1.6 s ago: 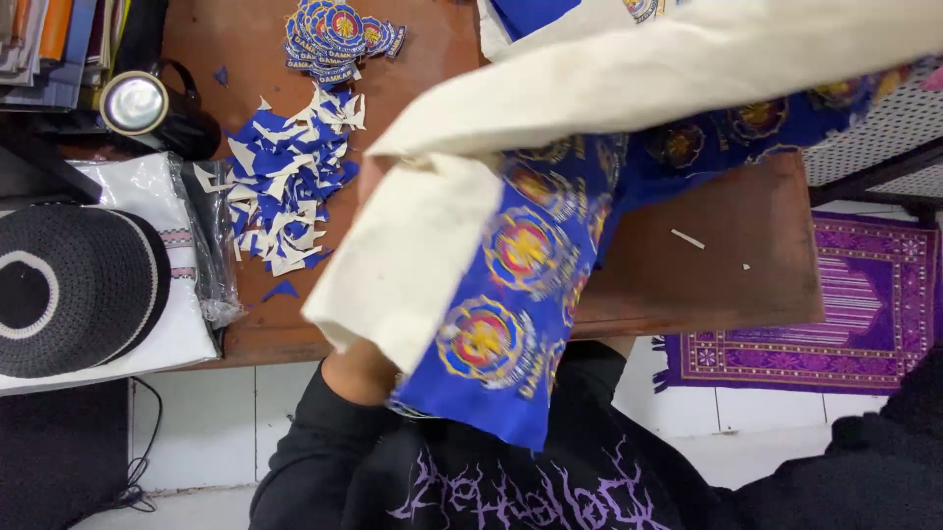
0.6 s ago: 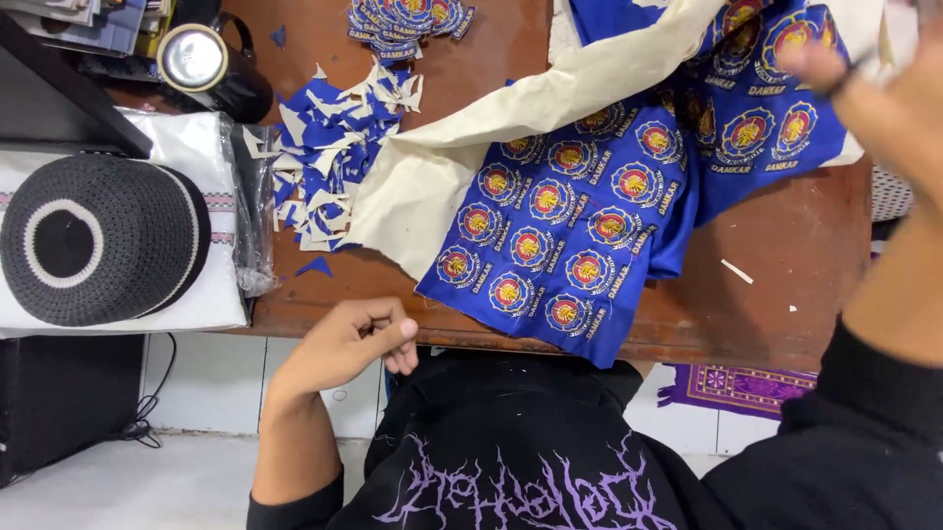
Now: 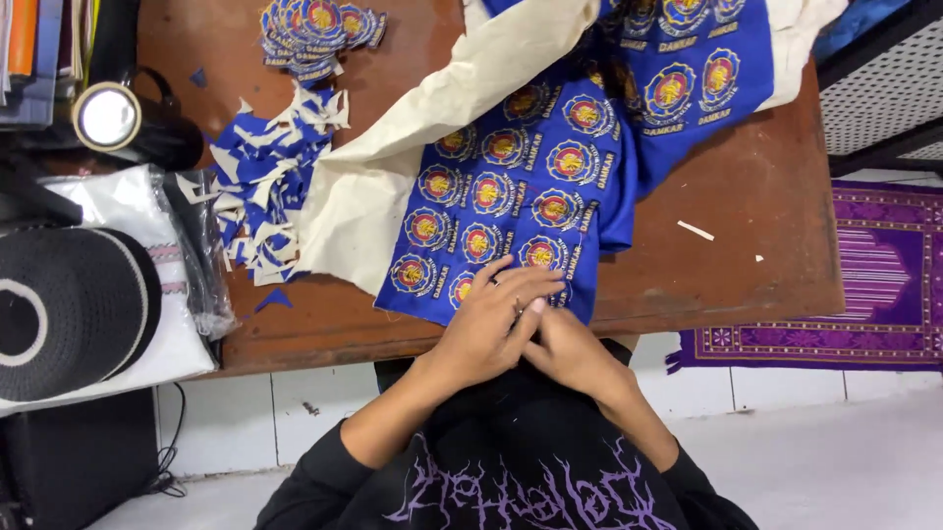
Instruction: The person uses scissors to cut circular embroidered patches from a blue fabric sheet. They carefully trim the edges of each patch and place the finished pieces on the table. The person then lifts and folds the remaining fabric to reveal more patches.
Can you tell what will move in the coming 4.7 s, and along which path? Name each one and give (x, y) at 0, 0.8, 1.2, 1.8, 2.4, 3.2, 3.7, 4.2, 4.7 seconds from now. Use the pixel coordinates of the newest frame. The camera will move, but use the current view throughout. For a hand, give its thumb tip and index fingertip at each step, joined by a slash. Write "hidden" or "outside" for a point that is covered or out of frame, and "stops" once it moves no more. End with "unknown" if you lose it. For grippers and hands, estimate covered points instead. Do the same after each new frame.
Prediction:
blue patch-embroidered fabric sheet with cream backing: (516, 169) (516, 169) (516, 169) (516, 169) (544, 160) (628, 145) (634, 211) (638, 264) (633, 256)
black-handled scissors: hidden hidden (570, 284) (680, 268) (627, 253) hidden hidden hidden outside
left hand: (545, 306)/(563, 286) (577, 325)/(592, 305) (579, 315)/(574, 238) (488, 304)/(477, 293) (466, 229)/(453, 214) (520, 244)/(459, 111) unknown
right hand: (511, 337)/(514, 339) (539, 345)/(532, 355) (581, 292)/(609, 272) (663, 280)/(676, 289) (528, 341)/(589, 250) outside unknown

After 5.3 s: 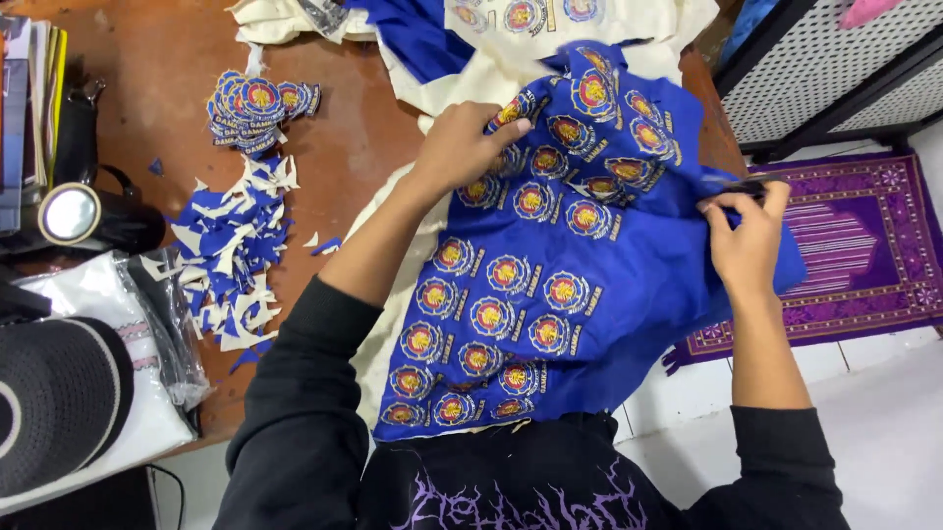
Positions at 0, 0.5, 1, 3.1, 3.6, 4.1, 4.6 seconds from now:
blue patch-embroidered fabric sheet with cream backing: (567, 258) (558, 265) (583, 128) (576, 144) (554, 169) (570, 211) (586, 218)
black-handled scissors: (740, 185) (779, 184) hidden (582, 259) (616, 269) (639, 373) hidden
left hand: (527, 120)/(495, 151) (519, 167)/(539, 194) (354, 10)/outside outside (402, 135)/(390, 144) (480, 102)/(446, 87) (511, 66)/(525, 59)
right hand: (709, 203)/(709, 203) (729, 200)/(738, 207) outside (557, 284)/(568, 268) (592, 285)/(595, 278) (687, 346)/(663, 331) (656, 353)/(653, 354)

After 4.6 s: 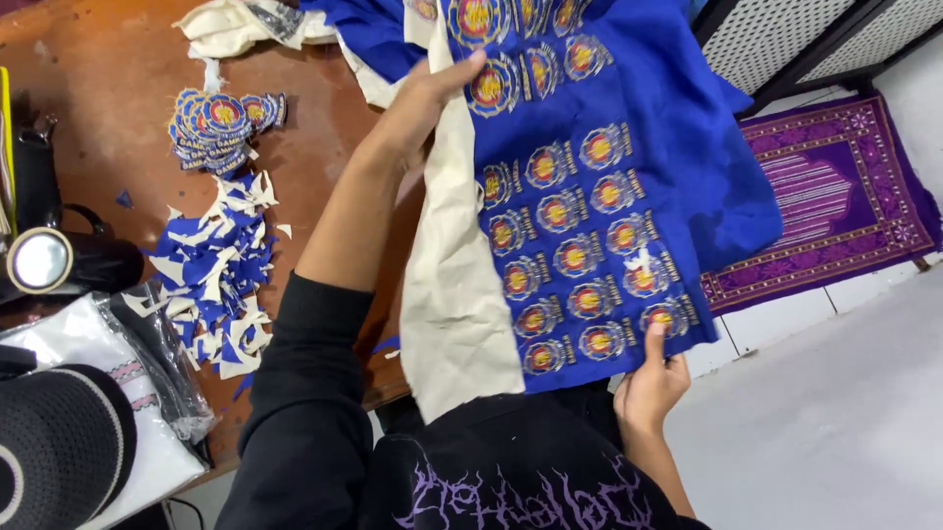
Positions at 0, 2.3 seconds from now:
blue patch-embroidered fabric sheet with cream backing: (575, 199) (559, 95)
left hand: (484, 55)/(497, 45) (337, 45)/(304, 50)
right hand: (658, 324)/(655, 325) outside

